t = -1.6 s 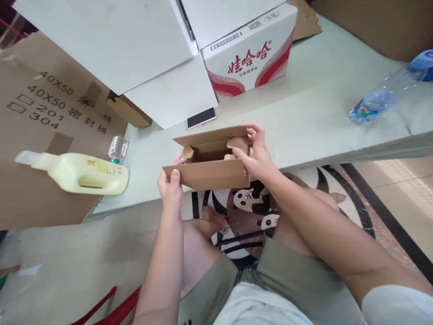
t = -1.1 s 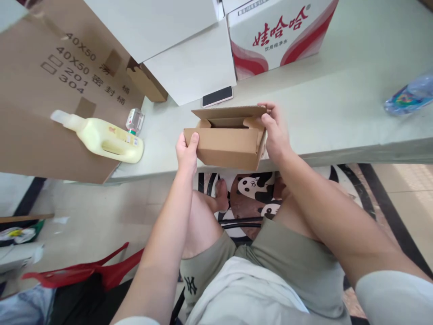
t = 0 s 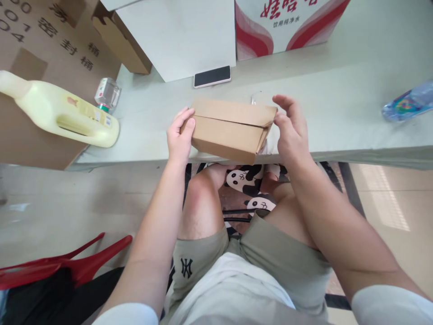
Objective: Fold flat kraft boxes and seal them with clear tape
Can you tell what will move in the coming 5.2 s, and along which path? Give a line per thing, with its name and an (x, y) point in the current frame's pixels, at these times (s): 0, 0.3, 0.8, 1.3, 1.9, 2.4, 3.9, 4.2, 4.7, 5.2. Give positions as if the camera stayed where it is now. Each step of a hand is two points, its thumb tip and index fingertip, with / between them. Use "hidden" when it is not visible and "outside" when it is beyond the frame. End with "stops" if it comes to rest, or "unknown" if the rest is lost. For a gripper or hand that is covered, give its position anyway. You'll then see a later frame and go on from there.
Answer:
small kraft cardboard box: (229, 130) (217, 109) (226, 106) (216, 111) (227, 120) (227, 119) (224, 122) (221, 123) (224, 122) (209, 126)
white utility knife: (254, 100) (254, 100) (254, 100) (254, 100) (262, 84) (273, 60) (248, 129) (246, 121) (287, 101) (261, 103)
left hand: (194, 118)/(193, 112) (172, 112)/(175, 111) (210, 136)/(219, 147) (200, 70)/(202, 60) (214, 76)/(216, 80) (213, 76)/(216, 80) (213, 77)/(215, 80) (213, 75)/(215, 77) (214, 74)/(213, 73) (199, 68)/(201, 70)
right hand: (275, 115)/(270, 101) (264, 118)/(252, 119) (254, 124)/(242, 107) (238, 131)/(232, 122) (254, 126)/(253, 118) (237, 97)/(246, 51) (224, 121)/(219, 125) (224, 112)/(218, 119) (277, 87)/(268, 90) (250, 115)/(246, 124)

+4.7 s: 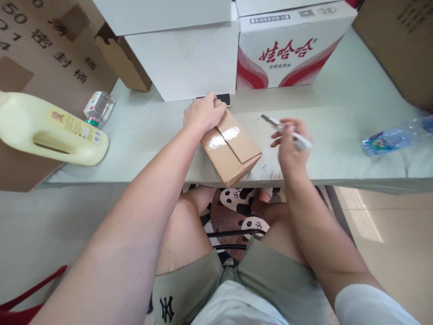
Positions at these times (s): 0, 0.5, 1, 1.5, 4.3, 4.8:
small kraft cardboard box: (229, 147) (200, 154) (200, 157) (204, 147) hidden (343, 60)
white utility knife: (290, 134) (262, 132) stops
left hand: (222, 105)/(220, 103) (211, 101)/(210, 101) (173, 141)/(186, 151) (190, 162)/(177, 157) (174, 156)/(186, 151) (177, 153)/(185, 155)
right hand: (285, 126)/(275, 125) (255, 143)/(248, 149) (242, 149)/(241, 142) (253, 136)/(250, 133) unknown

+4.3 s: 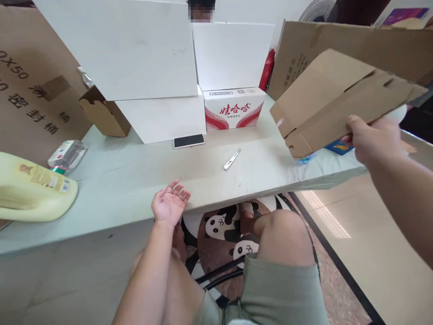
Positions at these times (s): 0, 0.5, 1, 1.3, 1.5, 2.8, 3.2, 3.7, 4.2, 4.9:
small kraft cardboard box: (106, 115) (106, 115) (106, 115) (106, 115) (103, 119) (200, 175) (200, 176) (196, 177) (197, 177) (201, 180)
left hand: (166, 188)/(175, 182) (169, 185)/(175, 185) (141, 174)/(146, 181) (137, 171)/(144, 175) (132, 169)/(141, 174) (166, 183)/(180, 176) (166, 186)/(179, 180) (140, 183)/(173, 178) (153, 185)/(175, 178) (170, 183)/(167, 167)

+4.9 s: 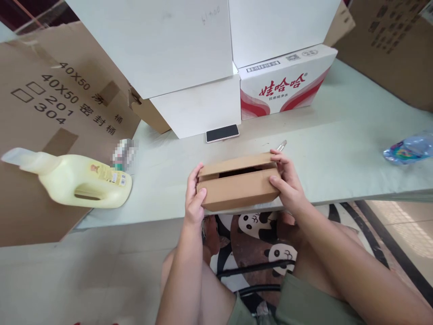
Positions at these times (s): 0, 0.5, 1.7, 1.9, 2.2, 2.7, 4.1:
small kraft cardboard box: (238, 182) (226, 178) (242, 174) (229, 188) (229, 193) (241, 200) (244, 192)
white utility knife: (281, 147) (281, 147) (281, 147) (281, 147) (277, 154) (274, 160) (237, 183)
left hand: (205, 189)/(201, 169) (182, 183)/(188, 174) (232, 190)/(232, 198) (204, 177)/(198, 165) (203, 181)/(198, 168) (210, 186)/(209, 170) (224, 184)/(219, 171)
right hand: (269, 176)/(268, 159) (272, 168)/(266, 153) (268, 180)/(260, 178) (256, 193)/(246, 191) (261, 167)/(261, 157) (280, 166)/(275, 162) (249, 197)/(242, 196)

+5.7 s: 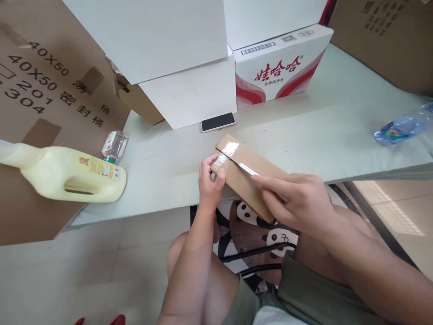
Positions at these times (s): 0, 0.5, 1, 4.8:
small kraft cardboard box: (249, 176) (224, 176) (222, 165) (244, 205)
white utility knife: (250, 172) (274, 145) (276, 164) (276, 164)
left hand: (221, 169)/(215, 157) (189, 160)/(189, 155) (171, 164)/(190, 164) (195, 167)/(199, 165)
right hand: (268, 188)/(251, 183) (279, 155)/(274, 146) (260, 180)/(249, 154) (262, 158)/(260, 158)

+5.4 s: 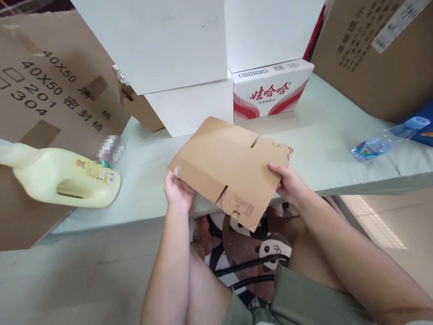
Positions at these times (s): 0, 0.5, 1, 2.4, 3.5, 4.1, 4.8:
small kraft cardboard box: (231, 170) (392, 88) (303, 89) hidden hidden hidden hidden
small kraft cardboard box: (143, 110) (143, 110) (143, 110) (231, 165) (230, 173) (213, 153) (215, 172)
left hand: (173, 169)/(182, 168) (177, 169)/(183, 172) (168, 170)/(175, 173) (151, 175)/(162, 164) (201, 165)/(200, 158) (187, 161)/(196, 163) (200, 168)/(200, 159)
right hand: (267, 164)/(269, 167) (393, 109)/(399, 107) (294, 130)/(298, 124) (242, 168)/(235, 165) (264, 168)/(254, 163) (246, 183)/(250, 149) (233, 184)/(223, 171)

